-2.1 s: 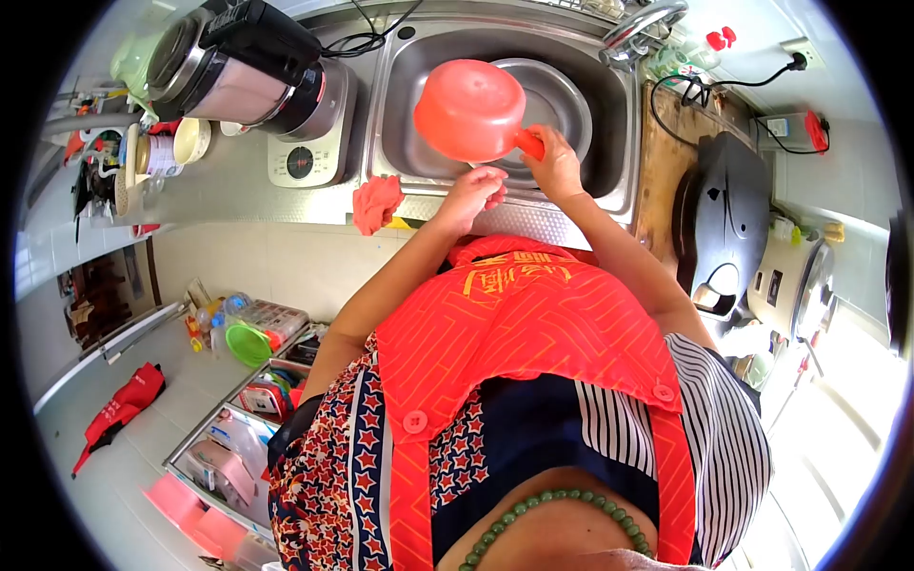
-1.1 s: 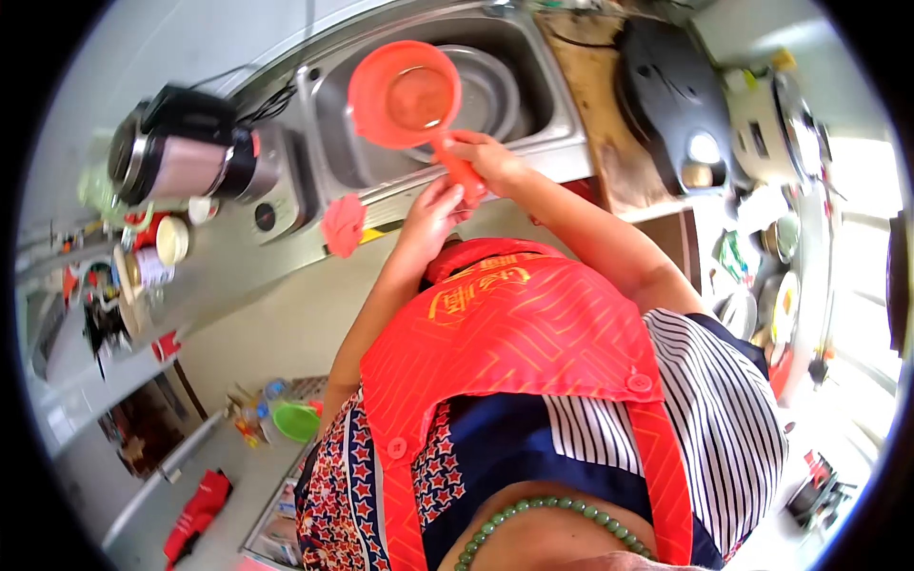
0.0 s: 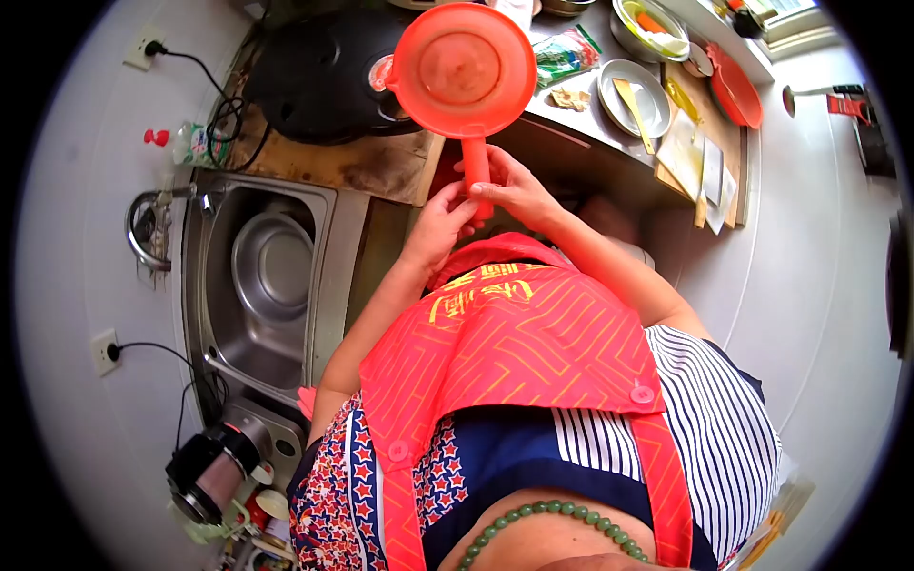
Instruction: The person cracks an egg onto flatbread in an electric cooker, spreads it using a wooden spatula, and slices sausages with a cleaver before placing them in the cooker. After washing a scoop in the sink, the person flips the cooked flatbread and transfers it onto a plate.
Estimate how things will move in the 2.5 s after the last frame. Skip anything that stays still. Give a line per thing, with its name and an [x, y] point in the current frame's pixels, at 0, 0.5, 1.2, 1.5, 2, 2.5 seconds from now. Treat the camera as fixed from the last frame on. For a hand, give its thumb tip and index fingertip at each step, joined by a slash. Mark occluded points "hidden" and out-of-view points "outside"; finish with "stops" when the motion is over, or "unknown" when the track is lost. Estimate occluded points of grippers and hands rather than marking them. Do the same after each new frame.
red plastic scoop: [464, 73] [628, 23] [768, 92] [762, 104] [751, 98] [751, 98]
left hand: [477, 200]/[480, 187] [558, 129]/[556, 111] [746, 104]/[739, 98] [744, 114]/[736, 105] [706, 127]/[700, 128] [556, 135]/[549, 120]
right hand: [473, 187]/[467, 149] [575, 102]/[577, 81] [747, 107]/[735, 102] [738, 112]/[731, 107] [741, 131]/[729, 125] [549, 118]/[536, 105]

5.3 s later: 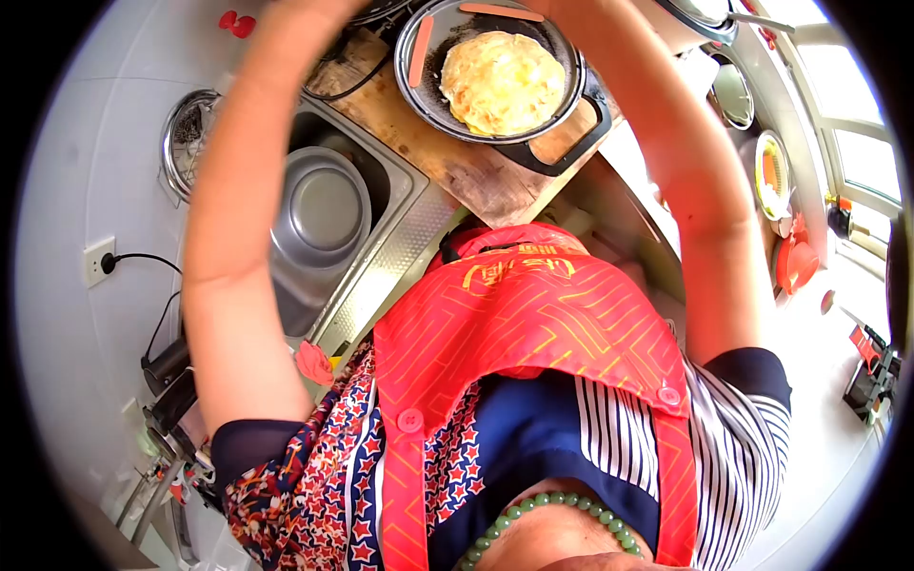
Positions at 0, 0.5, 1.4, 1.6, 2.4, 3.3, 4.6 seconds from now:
wooden spatula: [708, 205] [708, 205] [676, 145] [553, 116] [473, 113] [505, 103] [531, 108]

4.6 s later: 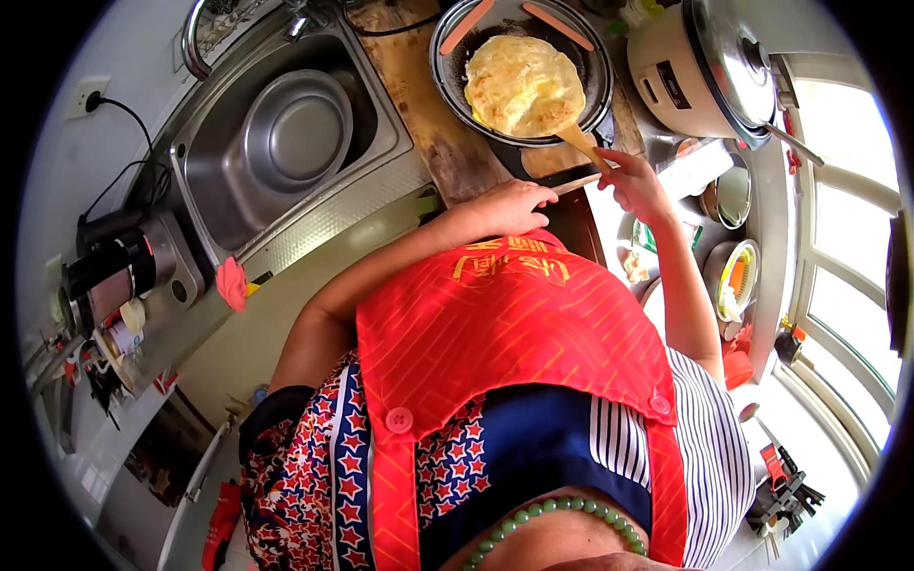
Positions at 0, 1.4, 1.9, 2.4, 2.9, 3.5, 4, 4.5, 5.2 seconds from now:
wooden spatula: [583, 144] [556, 96] [608, 83] [607, 105] [618, 143] [593, 109] [626, 85] [643, 110] [562, 130]
egg-coated flatbread: [523, 86] [519, 47] [588, 31] [534, 67] [534, 67] [531, 67] [567, 32] [616, 46] [532, 81]
right hand: [600, 171]/[593, 149] [560, 107]/[553, 96] [615, 114]/[614, 91] [621, 153]/[620, 134] [646, 175]/[637, 163] [607, 117]/[597, 107] [634, 95]/[621, 78] [641, 123]/[640, 103] [593, 181]/[590, 155]

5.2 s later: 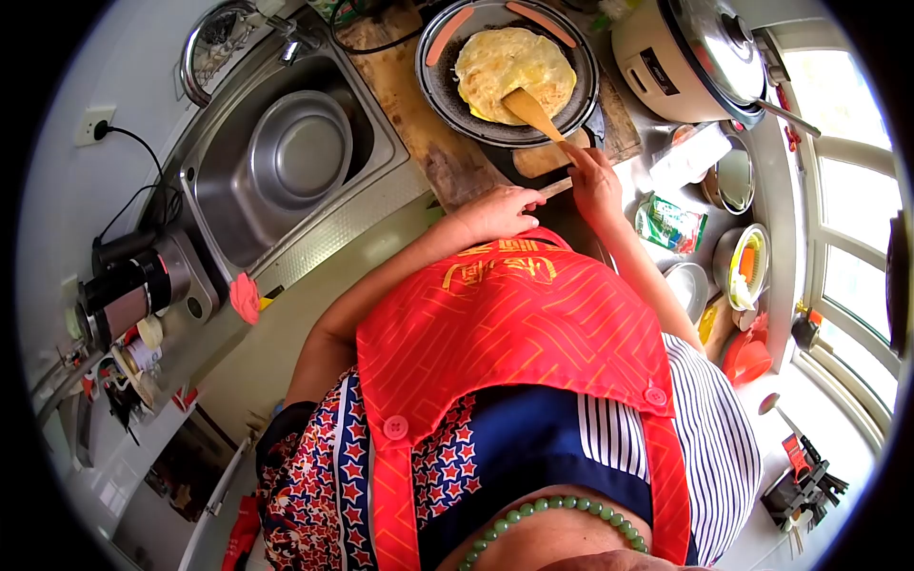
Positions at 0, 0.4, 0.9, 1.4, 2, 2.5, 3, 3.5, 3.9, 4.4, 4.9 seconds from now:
wooden spatula: [538, 120] [531, 95] [494, 50] [481, 47] [495, 54] [493, 45] [498, 50] [499, 61] [565, 45] [565, 59] [565, 63]
pink sausage piece: [447, 34] [447, 34] [447, 34] [447, 34] [451, 35] [455, 28] [463, 24] [471, 28] [461, 23] [481, 34] [481, 34]
pink sausage piece: [543, 23] [543, 23] [543, 23] [543, 23] [543, 23] [543, 23] [543, 23] [543, 23] [543, 23] [562, 30] [560, 38]
left hand: [534, 222]/[540, 199] [532, 221]/[539, 200] [517, 206]/[524, 186] [511, 198]/[515, 176] [503, 191]/[508, 171] [434, 42]/[433, 39] [452, 37]/[453, 24] [455, 57]/[471, 37] [455, 49]/[466, 38] [535, 13]/[539, 17] [533, 25]/[537, 24]
right hand: [576, 167]/[569, 140] [570, 144]/[563, 119] [525, 64]/[515, 55] [510, 57]/[501, 48] [524, 71]/[519, 63] [517, 63]/[514, 53] [523, 70]/[518, 60] [522, 80]/[515, 73] [587, 82]/[583, 67] [595, 90]/[586, 82] [586, 92]/[578, 85]

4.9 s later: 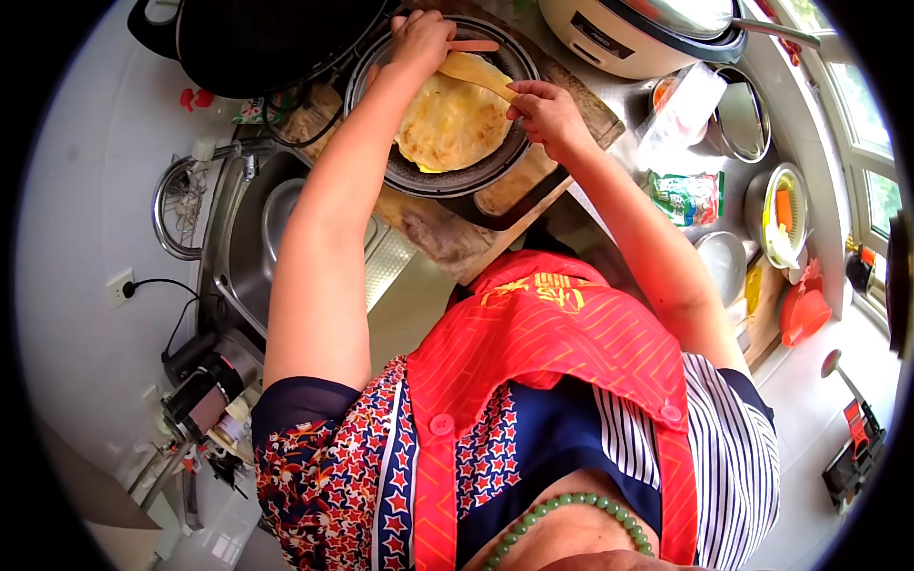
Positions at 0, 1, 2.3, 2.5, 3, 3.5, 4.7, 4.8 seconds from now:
wooden spatula: [481, 76] [472, 77] [504, 161] [519, 162] [548, 145] [552, 131] [505, 168] [506, 168]
pink sausage piece: [470, 46] [457, 60] stops
left hand: [444, 39]/[448, 35] [411, 149]/[406, 141] [439, 218]/[438, 208] [423, 209]/[422, 198] [465, 223]/[464, 214] [478, 232]/[477, 222] [479, 242]/[479, 231] [480, 242]/[480, 231]
right hand: [516, 98]/[508, 91] [507, 112]/[502, 97] [539, 209]/[535, 194] [548, 210]/[544, 196] [579, 189]/[573, 180] [585, 176]/[579, 170] [546, 200]/[541, 197] [547, 202]/[542, 198]

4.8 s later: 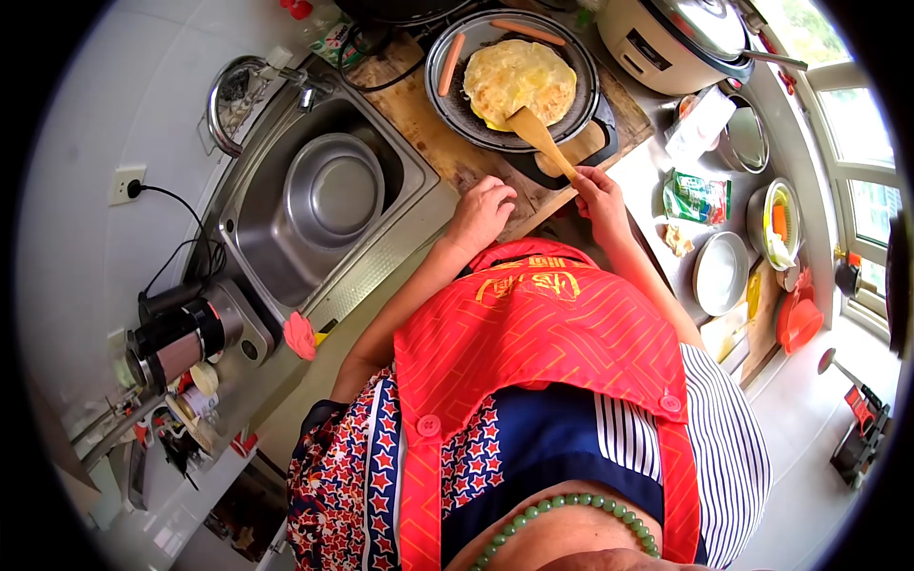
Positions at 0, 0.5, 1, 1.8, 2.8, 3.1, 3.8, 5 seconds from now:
wooden spatula: [543, 141] [544, 142] [542, 142] [583, 146] [565, 130] [555, 119] [566, 107] [724, 302]
egg-coated flatbread: [520, 84] [520, 84] [520, 84] [520, 84] [521, 79] [513, 73] [514, 57] [776, 273]
left hand: [510, 206]/[511, 196] [513, 207]/[515, 199] [516, 210]/[517, 202] [521, 212]/[523, 202] [524, 205]/[526, 194] [517, 205]/[520, 195] [494, 179]/[498, 161] [729, 241]/[720, 227]
right hand: [576, 175]/[571, 173] [576, 177]/[571, 165] [574, 178]/[569, 164] [613, 174]/[607, 163] [579, 154]/[579, 141] [570, 141]/[563, 130] [574, 116]/[563, 107] [712, 315]/[723, 303]

